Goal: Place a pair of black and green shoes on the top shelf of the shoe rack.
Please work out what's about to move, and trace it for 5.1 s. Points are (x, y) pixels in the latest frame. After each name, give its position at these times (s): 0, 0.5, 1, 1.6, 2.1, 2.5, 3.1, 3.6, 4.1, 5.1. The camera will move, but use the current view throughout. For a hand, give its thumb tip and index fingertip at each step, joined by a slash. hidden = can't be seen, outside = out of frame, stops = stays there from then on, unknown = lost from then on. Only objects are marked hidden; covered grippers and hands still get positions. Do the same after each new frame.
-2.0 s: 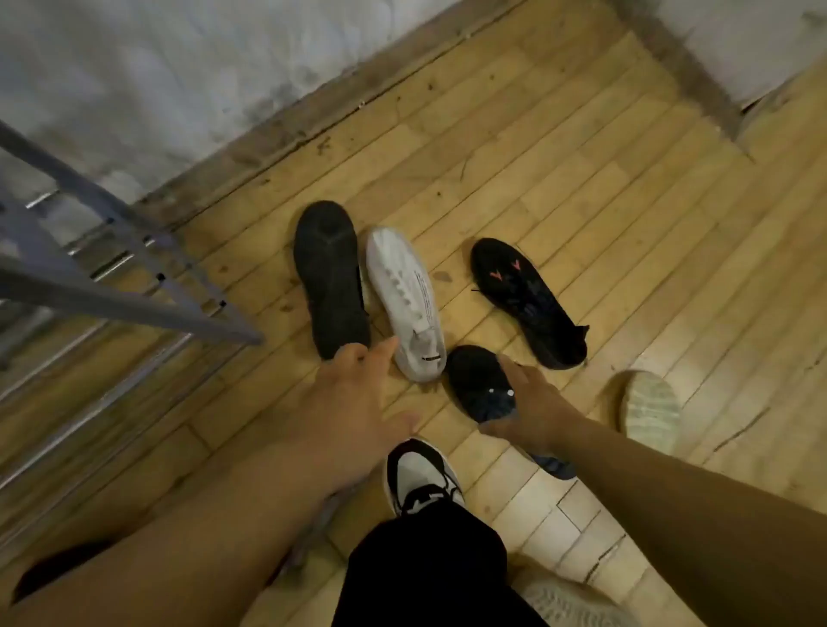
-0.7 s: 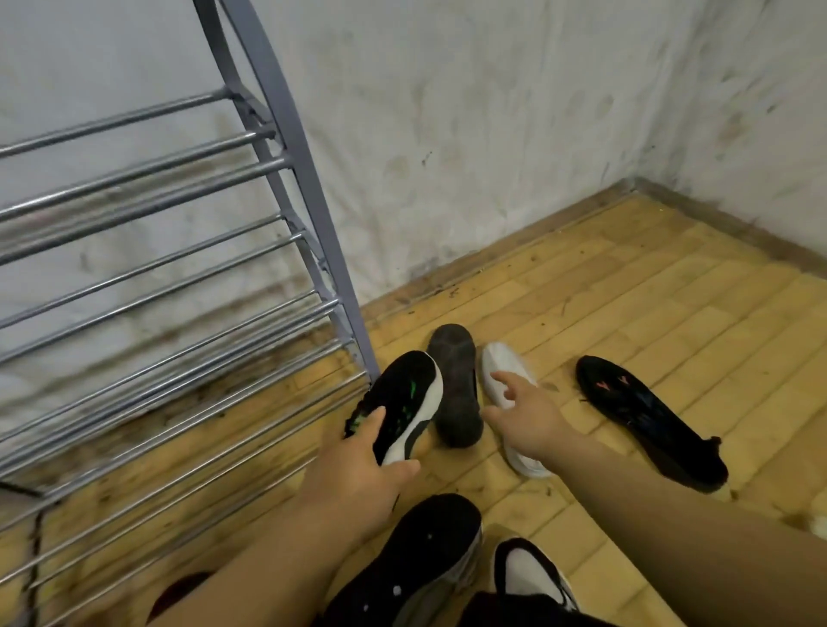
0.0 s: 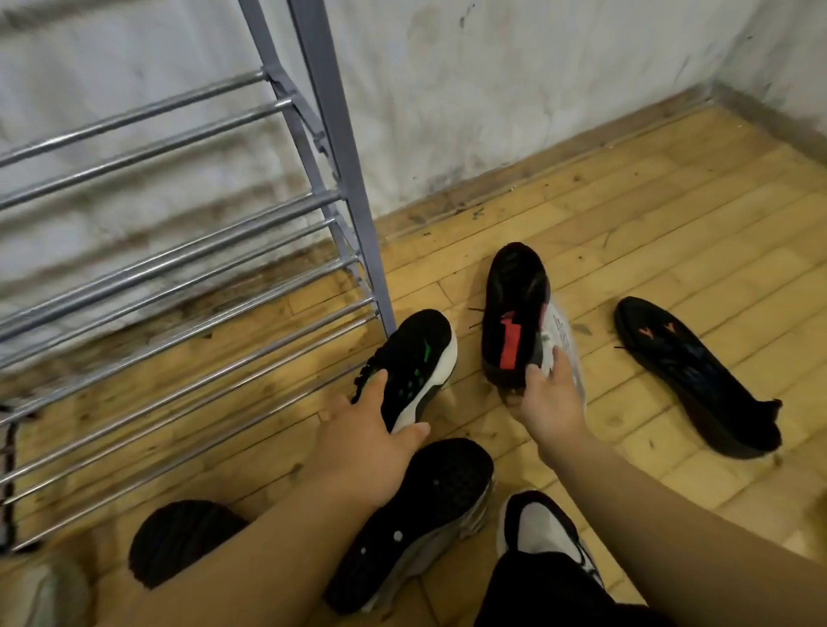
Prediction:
black and green sneaker with white sole: (407, 371) (408, 374) (419, 372) (342, 438) (256, 499) outside outside outside outside hidden
white sneaker with green logo and black sole: (416, 524) (416, 524) (416, 524) (391, 534) (345, 519) stops
black sneaker with red heel stripe: (514, 314) (496, 315) (507, 323) (483, 340) stops
left hand: (425, 416)/(379, 360) (421, 411)/(377, 363) (430, 408)/(386, 365) (353, 474)/(318, 421) (266, 542)/(238, 472) outside/(40, 582) outside outside outside unknown
right hand: (524, 364)/(547, 342) (502, 361)/(542, 331) (507, 365)/(542, 314) (439, 537)/(417, 438) (422, 412)/(421, 381) (247, 612)/(195, 517) outside/(183, 562) outside outside unknown

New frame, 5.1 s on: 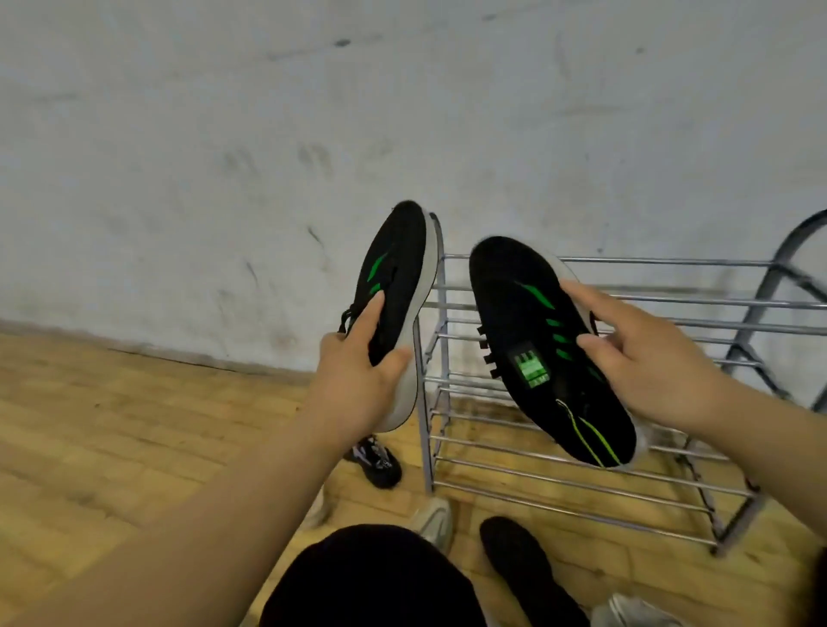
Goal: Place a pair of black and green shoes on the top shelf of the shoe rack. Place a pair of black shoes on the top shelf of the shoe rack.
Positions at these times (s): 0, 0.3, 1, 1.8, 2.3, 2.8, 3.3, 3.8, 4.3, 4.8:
black and green sneaker with white sole: (549, 352) (683, 348) (657, 287) (777, 281) (784, 285) (790, 282) stops
black and green sneaker with white sole: (392, 304) (532, 293) (570, 276) (573, 281) (689, 280) (702, 278) stops
black sneaker with grey pattern: (527, 569) (527, 569) (527, 569) (527, 569) (527, 569) (527, 569) (527, 569) (527, 569) (519, 576) (499, 581)
left hand: (403, 338)/(376, 286) (555, 307)/(522, 269) (588, 289)/(563, 256) (591, 311)/(561, 266) (731, 310)/(687, 266) (754, 311)/(714, 271) (697, 365)/(685, 311) (460, 539)/(464, 492) (437, 598)/(424, 544) (439, 609)/(427, 555)
right hand: (579, 338)/(556, 279) (736, 326)/(728, 265) (682, 265)/(681, 258) (777, 322)/(805, 289) (808, 325)/(816, 279) (818, 327)/(826, 279) (751, 362)/(758, 330) (549, 591)/(535, 528) (525, 584)/(523, 534) (513, 615)/(511, 552)

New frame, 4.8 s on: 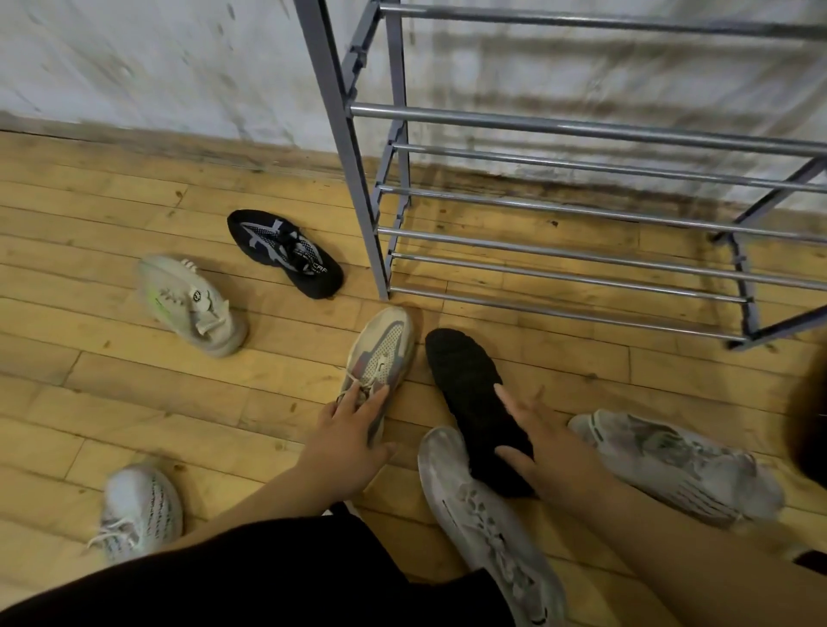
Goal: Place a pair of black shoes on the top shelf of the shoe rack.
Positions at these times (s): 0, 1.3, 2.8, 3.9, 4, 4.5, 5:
black sneaker with grey pattern: (476, 407) (346, 379) (244, 376) hidden hidden hidden outside
black sneaker with grey pattern: (286, 253) (286, 253) (311, 323) hidden hidden outside outside
left hand: (399, 440)/(383, 380) (361, 406)/(343, 350) (256, 393)/(224, 363) unknown
right hand: (493, 446)/(496, 381) (401, 399)/(372, 336) (331, 360)/(333, 327) unknown

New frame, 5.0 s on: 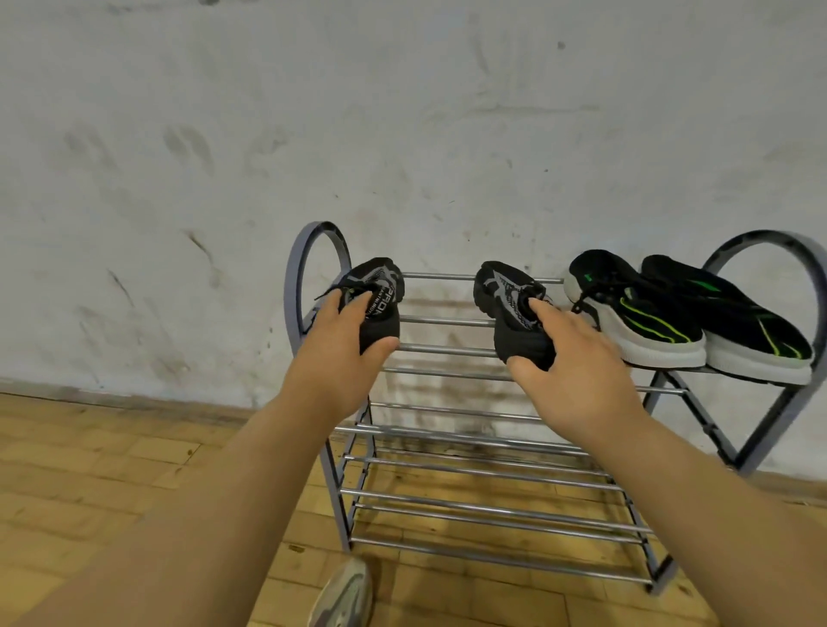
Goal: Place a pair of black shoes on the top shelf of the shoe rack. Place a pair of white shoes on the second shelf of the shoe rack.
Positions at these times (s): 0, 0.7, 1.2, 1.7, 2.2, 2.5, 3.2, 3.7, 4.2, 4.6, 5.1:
black sneaker with grey pattern: (514, 313) (431, 304) (420, 303) stops
white sneaker with green logo and black sole: hidden hidden hidden outside outside outside outside (634, 621) outside outside (600, 577)
left hand: (391, 334)/(371, 294) (345, 333)/(329, 294) (348, 330)/(329, 297) (364, 360)/(327, 320) (532, 585)/(519, 491) outside/(566, 540) outside/(569, 578) outside/(569, 505) outside/(413, 575) outside/(384, 590) outside/(560, 494)
right hand: (516, 353)/(536, 299) (408, 344)/(431, 293) (400, 345)/(420, 296) (446, 398)/(445, 354) outside/(593, 608) outside outside (670, 573)/(630, 552) outside/(444, 624) outside/(441, 615) (748, 623)/(669, 497)

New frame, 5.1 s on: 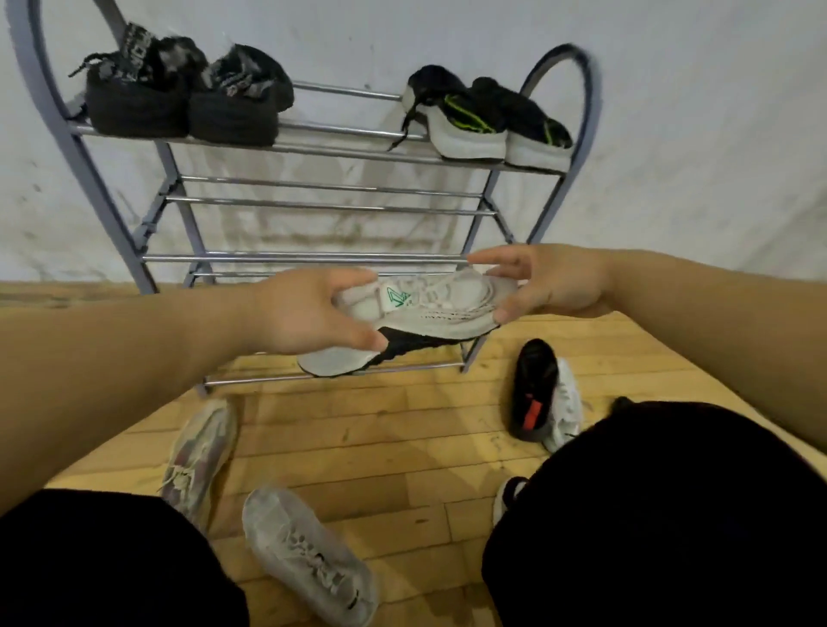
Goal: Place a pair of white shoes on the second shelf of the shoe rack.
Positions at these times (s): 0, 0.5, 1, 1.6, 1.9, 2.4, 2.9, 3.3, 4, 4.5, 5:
white sneaker with green logo and black sole: (407, 314) (746, 379) (746, 443) (743, 476) (748, 473) (712, 463) (710, 452) (651, 418) (660, 380) (115, 273) outside
beige sneaker with tan ribbed sole: hidden outside outside outside (743, 560) (666, 537) (666, 537) (651, 502) (757, 587) hidden hidden
left hand: (388, 346)/(383, 270) (718, 398)/(708, 328) (722, 449)/(702, 388) (729, 477)/(704, 414) (732, 474)/(708, 413) (704, 461)/(680, 405) (702, 449)/(673, 392) (645, 413)/(621, 365) (663, 393)/(654, 332) (28, 395)/outside outside
right hand: (500, 328)/(465, 266) (771, 447)/(758, 371) (740, 600)/(754, 569) (713, 614)/(772, 555) outside/(758, 610) outside (632, 558)/(648, 538) (606, 514)/(628, 515) (670, 388)/(691, 376) (212, 246)/(224, 133) outside

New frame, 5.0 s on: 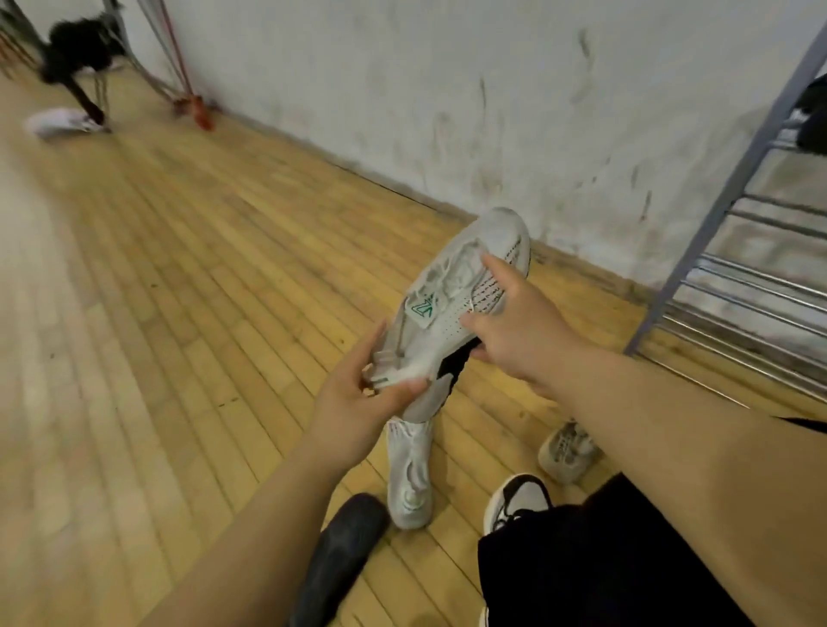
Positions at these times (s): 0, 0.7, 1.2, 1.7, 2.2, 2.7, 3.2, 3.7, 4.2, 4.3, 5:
white sneaker with green logo and black sole: (446, 308) (516, 356) (701, 207) outside outside outside outside outside outside outside outside
white sneaker with green logo and black sole: (410, 468) (410, 435) (534, 286) outside outside outside (787, 220) (776, 223) (785, 219) (788, 219) (802, 218)
left hand: (421, 379)/(388, 323) (431, 479)/(414, 441) (529, 333)/(514, 270) (803, 324)/(817, 260) outside outside (794, 269)/(767, 227) (752, 274)/(753, 223) (754, 265)/(759, 217) (755, 266)/(764, 222) (769, 278)/(763, 220)
right hand: (462, 320)/(480, 253) (541, 347)/(517, 292) (730, 229)/(732, 126) outside outside outside outside (819, 291)/outside (819, 285)/outside (826, 285)/outside outside

